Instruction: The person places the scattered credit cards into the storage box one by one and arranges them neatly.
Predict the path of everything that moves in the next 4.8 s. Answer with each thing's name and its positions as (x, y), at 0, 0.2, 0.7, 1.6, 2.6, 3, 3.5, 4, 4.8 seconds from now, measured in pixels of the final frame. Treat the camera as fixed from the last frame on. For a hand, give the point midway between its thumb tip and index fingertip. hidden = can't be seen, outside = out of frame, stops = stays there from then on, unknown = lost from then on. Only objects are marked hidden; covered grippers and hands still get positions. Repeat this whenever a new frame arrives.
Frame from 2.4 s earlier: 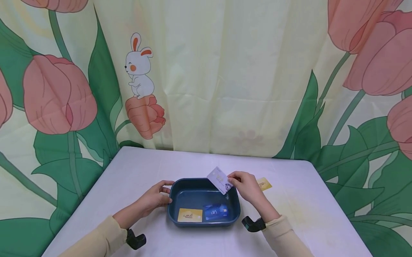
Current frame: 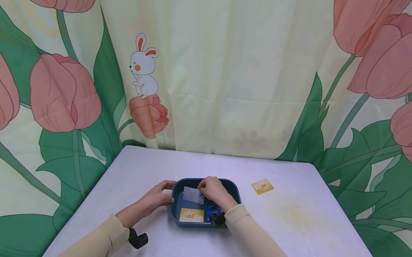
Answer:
right hand: (200, 191) (200, 191) (199, 191) (204, 188) (222, 178) (232, 174) (244, 175) (254, 181) (268, 185)

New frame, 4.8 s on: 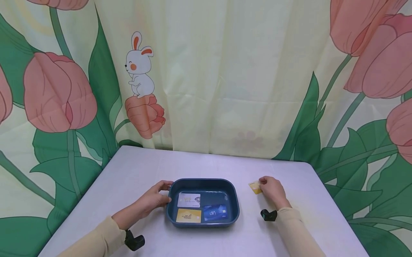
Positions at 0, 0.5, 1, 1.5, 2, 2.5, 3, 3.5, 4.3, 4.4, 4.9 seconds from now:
yellow card: (259, 186) (259, 186) (260, 188) (259, 189) (258, 187) (256, 180) (247, 171) (240, 171) (220, 178) (219, 177) (211, 182)
right hand: (265, 185) (266, 185) (265, 188) (265, 189) (266, 184) (264, 174) (259, 168) (251, 167) (230, 172) (228, 172) (223, 177)

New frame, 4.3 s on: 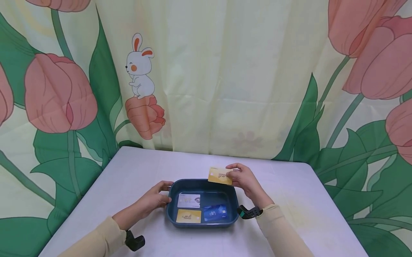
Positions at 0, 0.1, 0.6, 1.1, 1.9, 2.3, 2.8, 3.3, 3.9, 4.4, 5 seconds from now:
yellow card: (221, 176) (220, 176) (215, 181) (213, 188) (214, 199) (214, 200) (215, 195) (214, 195) (213, 191) (210, 201) (211, 197)
right hand: (229, 172) (228, 173) (223, 178) (221, 184) (220, 195) (219, 196) (220, 191) (218, 187) (216, 192) (215, 207) (216, 213)

